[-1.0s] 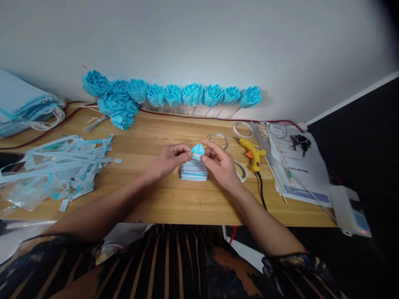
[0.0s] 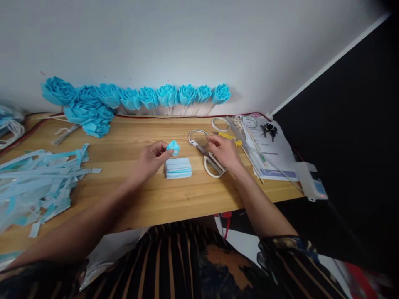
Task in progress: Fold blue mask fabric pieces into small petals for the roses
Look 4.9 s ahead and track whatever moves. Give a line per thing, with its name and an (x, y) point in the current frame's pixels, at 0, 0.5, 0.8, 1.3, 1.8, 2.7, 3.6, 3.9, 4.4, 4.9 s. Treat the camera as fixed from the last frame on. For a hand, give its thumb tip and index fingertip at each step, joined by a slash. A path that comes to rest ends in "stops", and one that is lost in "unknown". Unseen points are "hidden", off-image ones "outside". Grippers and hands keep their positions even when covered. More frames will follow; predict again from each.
left hand: (176, 151)/(171, 155) (174, 150)/(170, 153) (173, 149)/(169, 152) (174, 149)/(169, 153) (172, 149)/(169, 156) (178, 156)/(175, 164) (178, 155)/(174, 164) (178, 155)/(174, 163) (177, 153)/(173, 162) (175, 150)/(172, 159)
right hand: (209, 143)/(204, 139) (203, 139)/(199, 140) (199, 137)/(196, 138) (201, 148)/(198, 147) (202, 143)/(201, 146) (189, 150)/(181, 148) (187, 152)/(178, 151) (186, 151)/(179, 152) (186, 152)/(175, 151) (188, 151)/(177, 145)

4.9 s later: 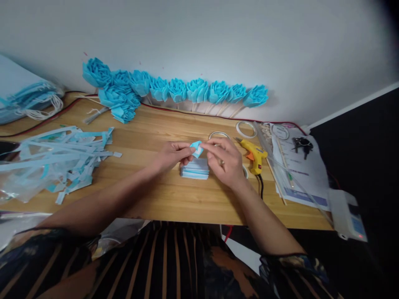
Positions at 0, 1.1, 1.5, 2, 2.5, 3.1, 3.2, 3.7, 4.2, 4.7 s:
small folded blue fabric petal: (196, 149) (202, 156) (201, 150) (199, 146) (197, 143) (196, 141) (197, 141) (196, 140) (199, 152) (204, 151)
left hand: (197, 150)/(192, 158) (203, 159)/(195, 161) (199, 153)/(193, 157) (194, 149)/(189, 149) (194, 146)/(188, 146) (190, 143)/(186, 148) (190, 144)/(187, 149) (191, 140)/(187, 148) (199, 154)/(193, 156) (200, 156)/(193, 157)
right hand: (210, 153)/(201, 145) (204, 151)/(203, 138) (210, 146)/(204, 136) (208, 150)/(203, 138) (252, 162)/(258, 151) (244, 151)/(247, 145) (229, 149)/(227, 148) (198, 146)/(204, 152) (200, 146)/(199, 150) (206, 141)/(203, 148)

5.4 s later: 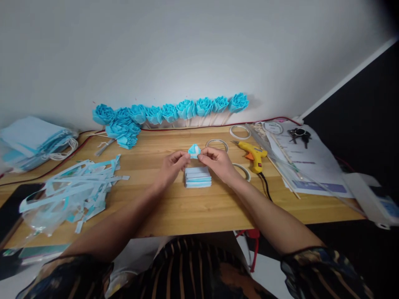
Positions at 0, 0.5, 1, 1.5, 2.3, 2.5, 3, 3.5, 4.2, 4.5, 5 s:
small folded blue fabric petal: (195, 151) (194, 156) (188, 151) (169, 146) (167, 149) (165, 149) (158, 149) stops
rectangular blue and white mask fabric piece: hidden hidden hidden (198, 174) (198, 174) (197, 174) (199, 163) (199, 158) (201, 151) (194, 158) (188, 149)
left hand: (191, 155)/(190, 162) (193, 157)/(189, 162) (186, 150)/(182, 157) (162, 140)/(162, 150) (167, 148)/(170, 137) (181, 154)/(185, 141) (197, 156)/(198, 149) (184, 150)/(185, 148) (191, 150)/(205, 164) (196, 153)/(200, 153) (186, 148)/(192, 147)
right hand: (197, 157)/(202, 161) (197, 157)/(201, 162) (200, 152)/(197, 157) (200, 157)/(194, 158) (199, 171)/(200, 173) (199, 179)/(200, 178) (203, 158)/(203, 162) (202, 155)/(204, 157) (206, 149)/(203, 153) (202, 155)/(197, 156) (203, 155)/(198, 146)

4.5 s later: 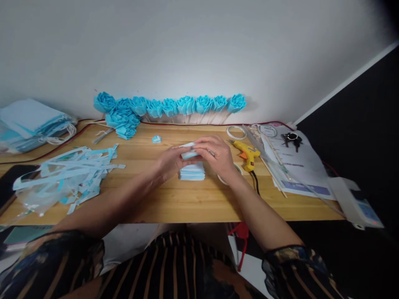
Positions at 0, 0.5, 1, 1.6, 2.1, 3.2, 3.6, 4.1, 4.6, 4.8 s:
rectangular blue and white mask fabric piece: (190, 151) (184, 143) (186, 147) (188, 146) (190, 148) (190, 148) (192, 153) (181, 143) (185, 146) (186, 147)
left hand: (191, 146)/(195, 146) (183, 141)/(188, 141) (190, 149)/(189, 141) (191, 150)/(189, 138) (188, 150)/(184, 132) (190, 147)/(187, 157) (193, 154)/(191, 156) (183, 141)/(183, 144) (188, 146)/(188, 149) (188, 146)/(189, 150)
right hand: (197, 147)/(192, 148) (198, 149)/(194, 139) (195, 150)/(194, 150) (196, 149)/(196, 139) (193, 152)/(192, 136) (196, 145)/(195, 152) (196, 147)/(194, 149) (198, 150)/(194, 143) (194, 151)/(193, 151) (194, 150)/(195, 151)

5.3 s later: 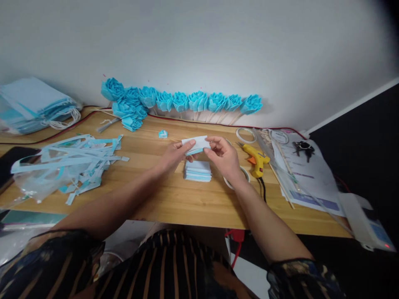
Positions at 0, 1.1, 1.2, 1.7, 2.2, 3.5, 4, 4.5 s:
left hand: (198, 142)/(199, 150) (201, 149)/(196, 152) (200, 148)/(193, 156) (199, 144)/(192, 156) (200, 145)/(196, 143) (203, 155)/(198, 157) (199, 146)/(193, 155) (199, 144)/(193, 154)
right hand: (204, 150)/(205, 141) (200, 154)/(199, 137) (199, 155)/(198, 138) (197, 157)/(195, 141) (199, 155)/(198, 141) (207, 147)/(200, 140) (198, 155)/(198, 137) (197, 155)/(197, 139)

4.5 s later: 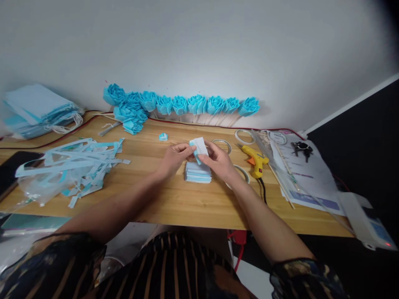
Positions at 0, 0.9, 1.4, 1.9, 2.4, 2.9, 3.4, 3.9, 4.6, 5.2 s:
left hand: (199, 146)/(193, 156) (198, 148)/(192, 157) (199, 149)/(199, 153) (195, 142)/(198, 147) (194, 146)/(197, 144) (197, 148)/(198, 145) (199, 151)/(198, 142) (201, 152)/(197, 136) (201, 155)/(200, 140) (198, 151)/(198, 137)
right hand: (197, 157)/(196, 141) (202, 152)/(206, 139) (201, 155)/(201, 152) (202, 156)/(200, 157) (201, 155)/(197, 151) (202, 153)/(200, 152) (203, 151)/(201, 151) (205, 149)/(203, 151) (204, 149)/(202, 145) (210, 144)/(203, 144)

